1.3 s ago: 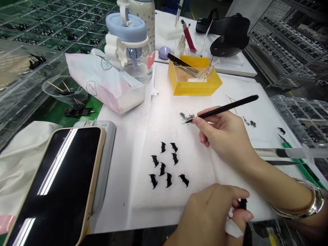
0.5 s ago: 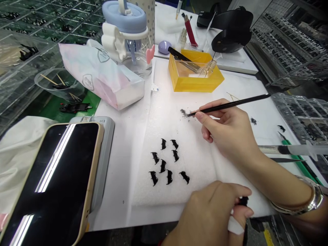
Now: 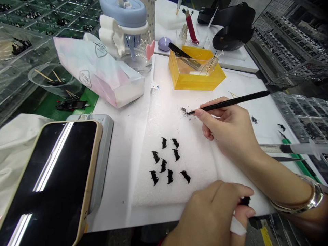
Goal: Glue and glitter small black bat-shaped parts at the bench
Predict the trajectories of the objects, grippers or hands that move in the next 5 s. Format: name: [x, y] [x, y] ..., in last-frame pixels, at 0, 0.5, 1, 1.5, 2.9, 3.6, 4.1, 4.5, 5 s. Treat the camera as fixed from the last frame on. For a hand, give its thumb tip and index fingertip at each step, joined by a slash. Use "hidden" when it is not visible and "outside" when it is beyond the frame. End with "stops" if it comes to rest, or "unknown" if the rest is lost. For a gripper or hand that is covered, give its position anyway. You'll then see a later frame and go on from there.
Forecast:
black fine-tip tweezers: [229, 103] [225, 104] [231, 102] [231, 102] [234, 101] [230, 101] [229, 101] [229, 101] outside
small black bat-shaped part: [245, 201] [245, 202] [245, 201] [245, 201] [246, 202] [245, 200] [244, 199] [243, 199] [255, 231]
crumpled white tissue: [237, 226] [238, 227] [238, 227] [238, 226] [240, 227] [238, 225] [237, 223] [236, 224] outside
left hand: [239, 211]/[253, 196] [237, 212]/[252, 198] [237, 211]/[253, 196] [237, 211]/[252, 196] [239, 214]/[254, 200] [236, 212]/[253, 196] [240, 209]/[253, 195] [240, 209]/[254, 194] [251, 244]/[265, 229]
right hand: [196, 110]/[202, 110] [194, 112]/[198, 114] [199, 110]/[204, 110] [199, 108]/[206, 109] [201, 108]/[208, 108] [200, 111]/[206, 110] [199, 112]/[206, 110] [199, 113]/[207, 110] [284, 206]/[296, 203]

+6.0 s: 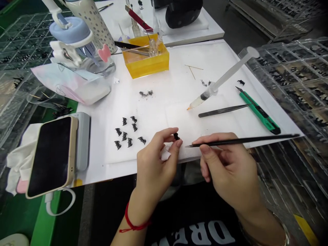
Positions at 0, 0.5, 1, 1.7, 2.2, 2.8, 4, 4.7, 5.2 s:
black fine-tip tweezers: [243, 141] [237, 147] [237, 148] [236, 148] [236, 149] [235, 149] [235, 140] [231, 140] [228, 138]
small black bat-shaped part: [176, 136] [176, 135] [177, 135] [175, 136] [174, 136] [173, 136] [178, 142] stops
left hand: [179, 143]/[177, 130] [180, 142]/[177, 131] [180, 141]/[178, 130] [181, 142]/[178, 132] [181, 142]/[176, 132] [180, 141]/[175, 133] [185, 143]/[176, 141] stops

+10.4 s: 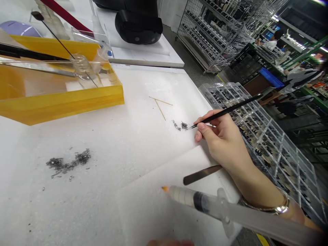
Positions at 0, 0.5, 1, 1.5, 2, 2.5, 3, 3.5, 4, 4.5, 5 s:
black fine-tip tweezers: [229, 110] [255, 113] outside outside [238, 223] [240, 223] [244, 225] [244, 226] [244, 227] outside outside
right hand: [199, 123]/[203, 119] [220, 122]/[228, 118] unknown

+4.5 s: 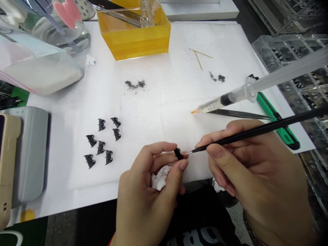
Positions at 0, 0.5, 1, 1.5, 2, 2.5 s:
black fine-tip tweezers: [259, 131] [257, 130] [258, 127] [251, 128] [248, 129] [245, 130]
left hand: [183, 161]/[177, 149] [182, 161]/[177, 150] [184, 161]/[178, 151] [184, 157]/[178, 149] [182, 163]/[181, 153] [184, 165]/[181, 158]

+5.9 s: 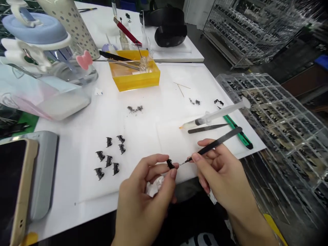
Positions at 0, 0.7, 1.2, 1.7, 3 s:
crumpled white tissue: [154, 187] [161, 184] [161, 185] [158, 186] [159, 186]
left hand: [175, 165]/[168, 159] [179, 167]/[170, 162] [179, 168]/[170, 163] [178, 167]/[165, 166] [178, 168]/[168, 168]

